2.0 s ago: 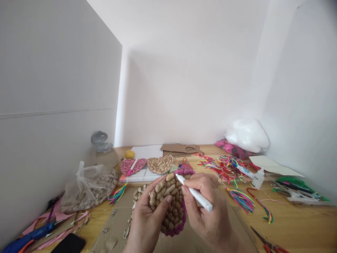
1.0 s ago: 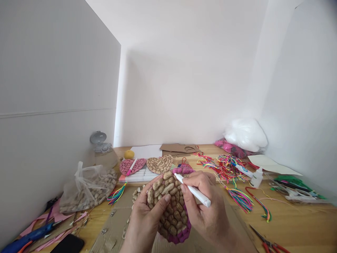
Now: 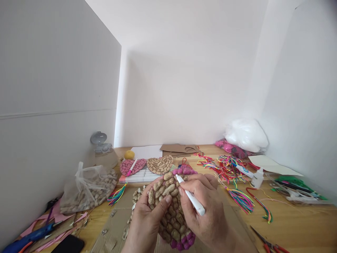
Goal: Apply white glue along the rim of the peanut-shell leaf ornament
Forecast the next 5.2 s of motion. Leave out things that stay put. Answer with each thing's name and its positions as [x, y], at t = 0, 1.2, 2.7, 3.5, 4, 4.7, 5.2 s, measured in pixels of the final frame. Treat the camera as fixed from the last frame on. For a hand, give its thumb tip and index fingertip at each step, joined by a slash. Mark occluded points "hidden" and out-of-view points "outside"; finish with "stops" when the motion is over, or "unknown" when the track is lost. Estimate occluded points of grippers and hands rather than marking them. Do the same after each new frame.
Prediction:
white marker pen: [191, 195] [192, 192] [191, 193] [194, 188] [194, 188] [189, 194] [189, 191]
left hand: [170, 192]/[163, 176] [170, 192]/[162, 176] [170, 191]/[161, 174] [167, 189]/[160, 175] [165, 192]/[158, 173] [165, 188]/[157, 173] [171, 198]/[160, 173]
right hand: [186, 189]/[183, 191] [188, 186]/[185, 189] [186, 187]/[182, 189] [190, 184]/[187, 186] [189, 183]/[187, 186] [186, 188]/[184, 190] [187, 186]/[184, 190]

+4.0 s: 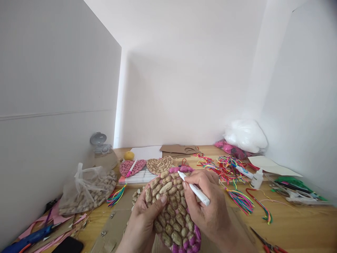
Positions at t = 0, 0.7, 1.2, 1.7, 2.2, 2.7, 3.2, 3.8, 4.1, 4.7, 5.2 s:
peanut-shell ornament with pink rim: [173, 209] [172, 208] [174, 209] [173, 207] [170, 201] [171, 203] [169, 199] [169, 198] [169, 198] [170, 193] [170, 193]
white marker pen: [194, 188] [190, 194] [190, 192] [189, 192] [193, 190] [195, 187] [194, 189] [196, 187] [195, 189] [204, 181] [206, 178]
left hand: [166, 192]/[158, 173] [165, 189]/[158, 174] [172, 198]/[160, 174] [172, 195]/[160, 177] [167, 190]/[157, 175] [169, 192]/[158, 175] [170, 193]/[157, 176] [171, 194]/[159, 177] [171, 195]/[159, 176] [172, 194]/[161, 178] [173, 195]/[163, 178]
right hand: [190, 184]/[187, 186] [187, 189]/[184, 190] [188, 187]/[184, 190] [186, 187]/[182, 189] [190, 185]/[187, 186] [190, 183]/[187, 185] [189, 183]/[187, 185] [191, 183]/[188, 184] [190, 183]/[188, 185] [197, 179]/[196, 181] [198, 174]/[198, 179]

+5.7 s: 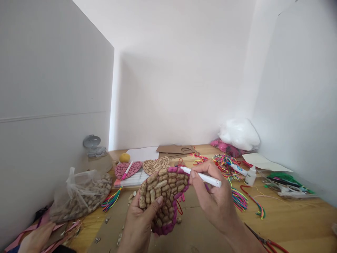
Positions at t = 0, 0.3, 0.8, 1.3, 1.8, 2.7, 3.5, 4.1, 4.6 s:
peanut-shell ornament with pink rim: [164, 195] [164, 194] [162, 193] [165, 198] [167, 202] [167, 217] [169, 232] [167, 231] [166, 234]
white marker pen: [201, 176] [197, 178] [203, 174] [199, 175] [190, 181] [196, 180] [190, 199] outside [203, 206]
left hand: [164, 194]/[152, 177] [163, 191]/[150, 175] [161, 189]/[149, 174] [161, 192]/[153, 179] [163, 192]/[155, 177] [160, 211]/[150, 197] [160, 228]/[153, 207] [167, 241]/[162, 219] [169, 242]/[161, 218]
right hand: [192, 174]/[193, 177] [190, 175]/[190, 178] [195, 171]/[195, 173] [191, 173]/[191, 173] [185, 180]/[184, 177] [188, 181]/[189, 176] [183, 202]/[184, 197] [202, 247]/[200, 249] [205, 202]/[197, 211]

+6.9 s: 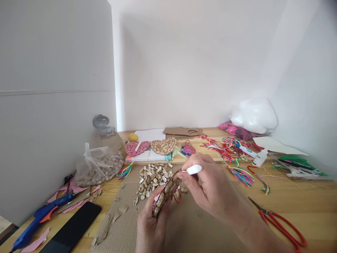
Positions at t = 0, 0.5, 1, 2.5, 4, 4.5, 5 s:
peanut-shell ornament with pink rim: [166, 193] [164, 195] [166, 192] [159, 187] stops
white marker pen: [192, 170] [182, 182] [189, 167] [174, 198] [180, 187] [184, 179] [185, 176]
left hand: [169, 200]/[166, 187] [169, 199]/[165, 187] [167, 197]/[161, 180] [162, 197]/[160, 183] stops
right hand: [183, 171]/[187, 179] [174, 179]/[178, 184] [183, 167]/[181, 172] [168, 193]/[165, 194] [173, 186]/[170, 189] [177, 178]/[176, 183] [179, 176]/[178, 179]

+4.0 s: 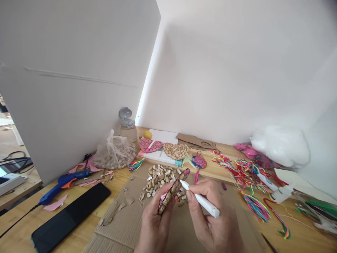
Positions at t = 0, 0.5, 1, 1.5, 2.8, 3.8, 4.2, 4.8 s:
peanut-shell ornament with pink rim: [172, 192] [172, 192] [172, 192] [172, 195] [174, 197] stops
white marker pen: [200, 198] [205, 191] [206, 189] [205, 189] [211, 189] [210, 188] [212, 186] [212, 183]
left hand: [173, 202]/[171, 186] [174, 200]/[172, 185] [173, 199]/[172, 185] [173, 202]/[173, 188] [176, 205]/[175, 190] [173, 206]/[178, 192] [174, 206]/[179, 192] [175, 205]/[181, 193]
right hand: [193, 195]/[190, 197] [197, 188]/[197, 193] [199, 187]/[198, 189] [199, 186]/[198, 190] [205, 185]/[205, 192] [204, 186]/[204, 192] [207, 184]/[206, 189] [207, 182]/[206, 188]

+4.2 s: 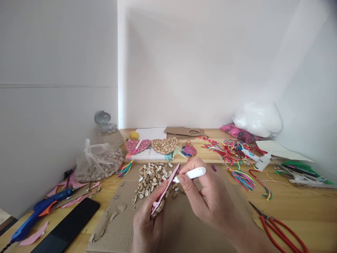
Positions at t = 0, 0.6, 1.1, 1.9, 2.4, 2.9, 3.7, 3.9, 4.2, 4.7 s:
white marker pen: [190, 175] [191, 172] [195, 168] [196, 168] [196, 168] [197, 171] [197, 168] [195, 168] [197, 167] [194, 170]
left hand: [164, 202]/[166, 188] [165, 201]/[167, 188] [165, 202]/[164, 189] [165, 202]/[163, 190] [164, 203]/[161, 190] [165, 202]/[162, 188] [166, 202]/[161, 188] [166, 202]/[160, 187] [166, 200]/[158, 184] [165, 199]/[156, 181]
right hand: [185, 174]/[185, 179] [186, 172]/[186, 178] [190, 166]/[192, 176] [190, 165]/[192, 174] [190, 166]/[194, 176] [188, 171]/[191, 177] [190, 167]/[194, 177] [188, 167]/[193, 176] [189, 166]/[195, 174] [186, 166]/[194, 177]

